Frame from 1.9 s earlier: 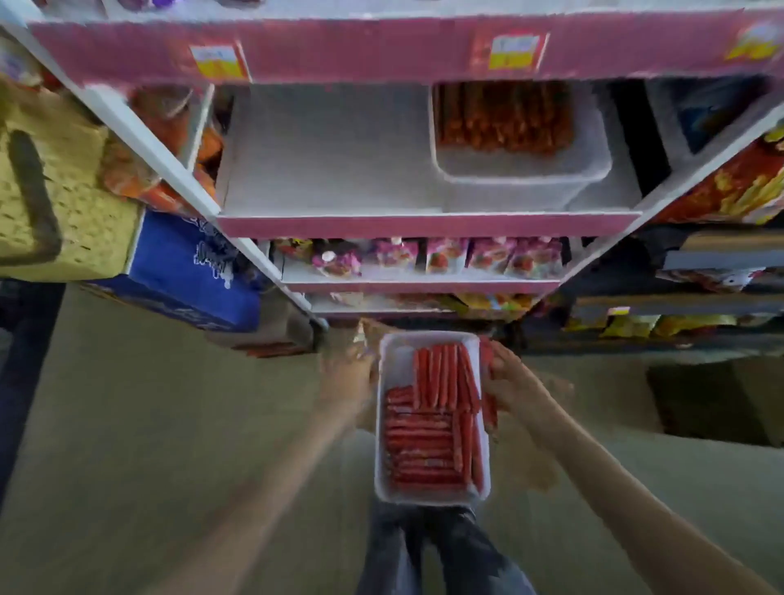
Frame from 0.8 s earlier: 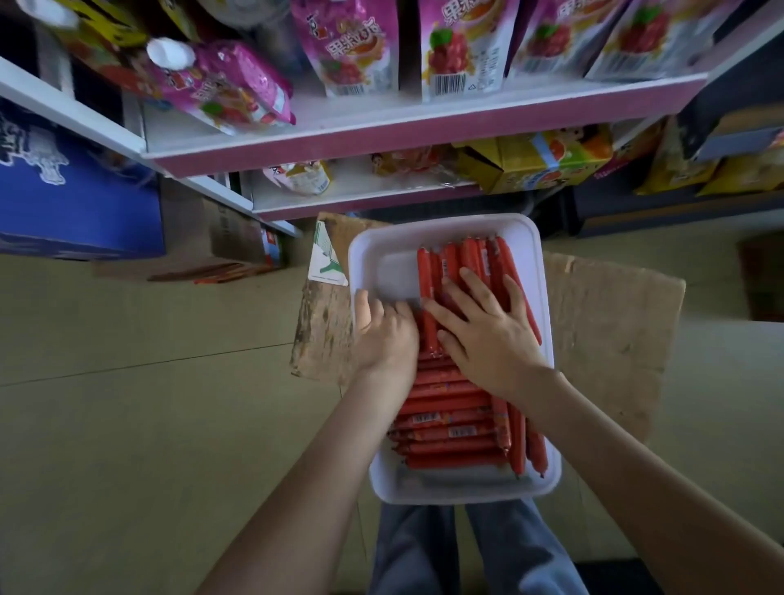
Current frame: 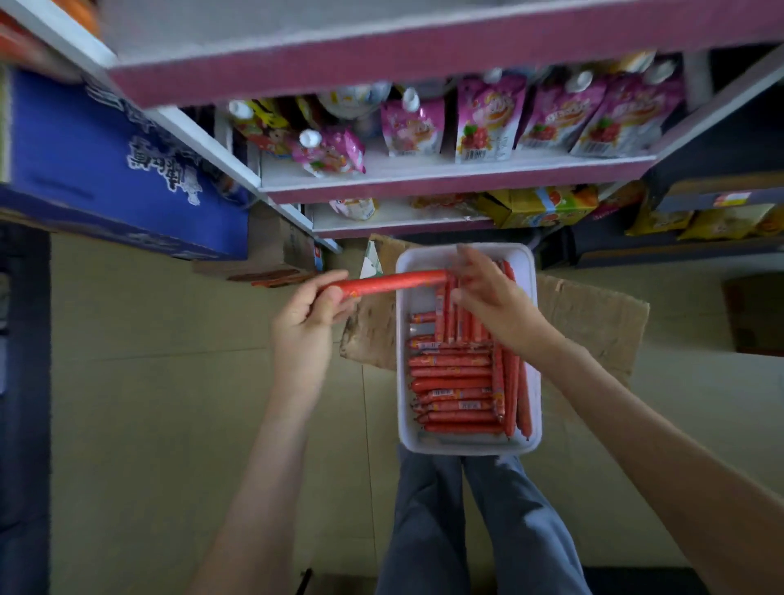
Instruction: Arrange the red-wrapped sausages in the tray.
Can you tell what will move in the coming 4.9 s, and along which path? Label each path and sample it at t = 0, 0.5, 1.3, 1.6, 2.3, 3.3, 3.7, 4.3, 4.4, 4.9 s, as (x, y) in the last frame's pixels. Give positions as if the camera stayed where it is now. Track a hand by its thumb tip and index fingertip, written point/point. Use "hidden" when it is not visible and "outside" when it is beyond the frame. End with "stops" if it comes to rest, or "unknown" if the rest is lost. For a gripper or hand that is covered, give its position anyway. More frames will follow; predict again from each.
red-wrapped sausage: (387, 283) hidden hidden hidden hidden hidden (502, 244) hidden hidden hidden

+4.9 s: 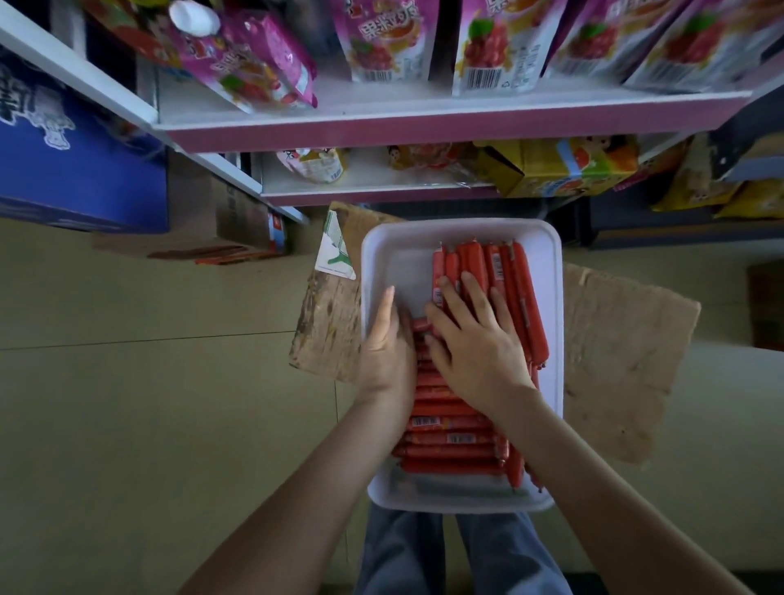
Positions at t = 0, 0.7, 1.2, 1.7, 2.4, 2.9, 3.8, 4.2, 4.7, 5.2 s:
red-wrapped sausage: hidden hidden hidden (394, 295) hidden hidden hidden hidden hidden (455, 301)
left hand: (412, 345)/(418, 299) (400, 355)/(402, 348) (400, 337)/(406, 315) (354, 323)/(356, 281) unknown
right hand: (433, 334)/(432, 308) (439, 330)/(434, 302) (455, 329)/(448, 297) (460, 285)/(434, 255) unknown

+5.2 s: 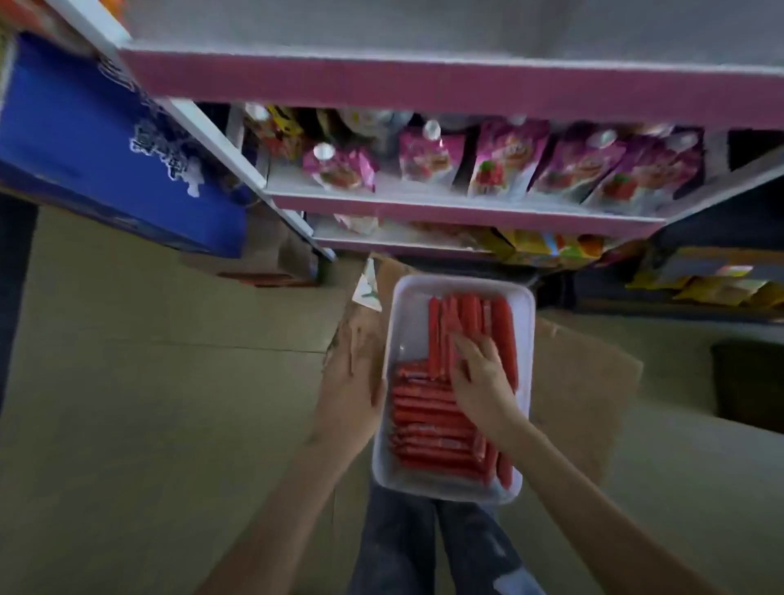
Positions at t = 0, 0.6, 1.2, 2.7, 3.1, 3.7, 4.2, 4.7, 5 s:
left hand: (387, 368)/(379, 333) (405, 378)/(404, 345) (382, 377)/(381, 372) unknown
right hand: (457, 360)/(448, 328) (438, 349)/(431, 335) (435, 349)/(429, 329) unknown

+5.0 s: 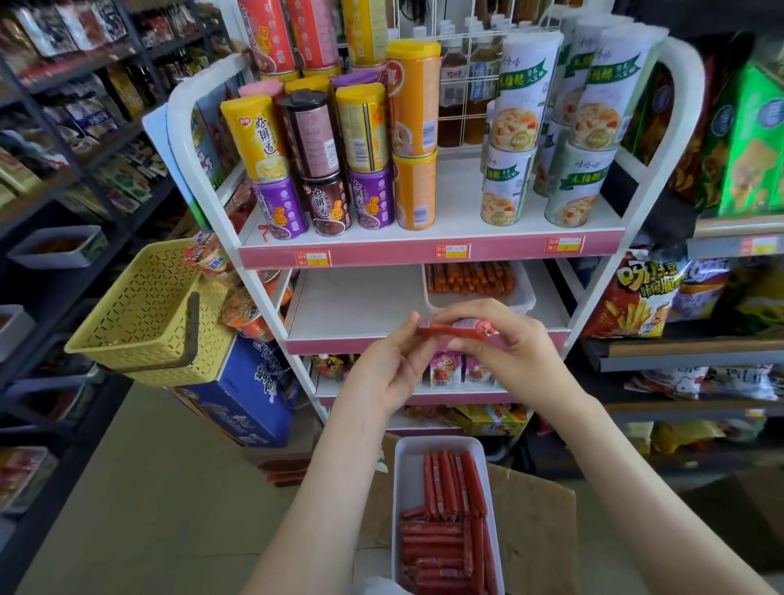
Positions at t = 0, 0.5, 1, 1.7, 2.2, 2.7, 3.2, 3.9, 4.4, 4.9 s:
red-wrapped sausage: (456, 329) (485, 458) hidden hidden hidden hidden hidden hidden hidden hidden
red-wrapped sausage: (415, 513) (415, 513) (417, 508) (420, 500) (400, 441) (449, 318) (468, 279) (482, 348) (487, 353) (499, 344)
left hand: (421, 314)/(439, 321) (385, 455)/(384, 442) (404, 536)/(402, 524) (400, 513)/(400, 509) (365, 438)/(371, 437) (394, 320)/(405, 327) (473, 283)/(473, 266) (459, 351)/(466, 335) (487, 359)/(489, 342) (473, 354)/(471, 338)
right hand: (447, 341)/(436, 315) (471, 438)/(488, 425) (451, 481)/(449, 454) (431, 500)/(425, 492) (422, 451)/(414, 430) (499, 308)/(503, 319) (480, 279)/(481, 258) (526, 363)/(539, 366) (484, 363)/(486, 335) (552, 336)/(559, 331)

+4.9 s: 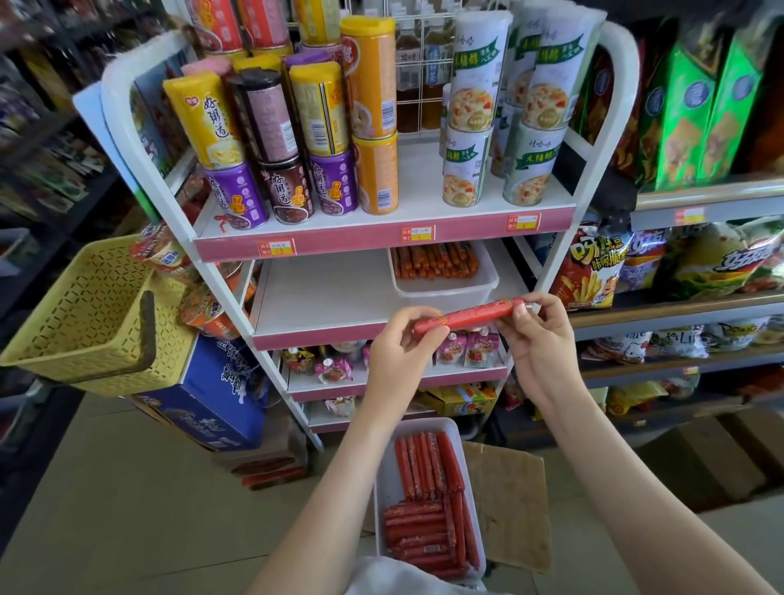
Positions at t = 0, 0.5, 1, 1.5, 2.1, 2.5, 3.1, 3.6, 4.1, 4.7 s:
red-wrapped sausage: (469, 317) (454, 312) (454, 368) (432, 451) hidden hidden hidden hidden hidden hidden
red-wrapped sausage: hidden hidden hidden hidden (411, 507) (380, 481) (424, 366) (440, 307) (447, 341) (443, 322)
left hand: (445, 328)/(442, 312) (456, 323)/(454, 301) (408, 372)/(395, 352) (390, 512)/(388, 486) (404, 514)/(397, 508) (368, 489)/(370, 480) (403, 386)/(404, 378) (439, 321)/(445, 287) (447, 339)/(440, 335) (445, 327)/(438, 290)
right hand: (517, 305)/(523, 300) (451, 334)/(454, 311) (462, 395)/(461, 385) (436, 463)/(431, 454) (398, 472)/(393, 456) (397, 459)/(389, 463) (458, 349)/(455, 347) (438, 319)/(430, 295) (453, 352)/(452, 332) (447, 354)/(433, 335)

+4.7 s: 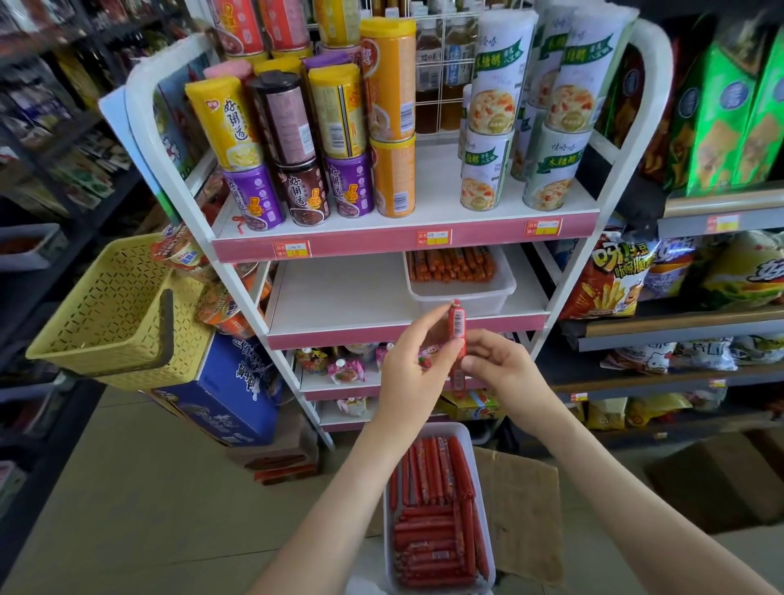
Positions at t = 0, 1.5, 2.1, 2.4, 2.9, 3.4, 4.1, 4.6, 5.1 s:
red-wrapped sausage: (457, 331) (477, 468) hidden hidden hidden hidden hidden hidden hidden
red-wrapped sausage: hidden hidden (431, 517) (419, 486) (455, 389) (469, 368) (440, 384) (438, 370) (426, 385)
left hand: (458, 338)/(452, 299) (390, 480)/(393, 473) (414, 546)/(409, 530) (407, 486)/(403, 485) (427, 397)/(429, 401) (466, 370)/(472, 358) (447, 396)/(439, 379) (436, 372)/(433, 356) (435, 391)/(429, 370)
right hand: (460, 364)/(446, 344) (471, 465)/(480, 457) (427, 466)/(430, 443) (422, 469)/(414, 462) (486, 372)/(482, 382) (507, 358)/(497, 367) (452, 367)/(453, 358) (466, 380)/(456, 367) (435, 404)/(427, 386)

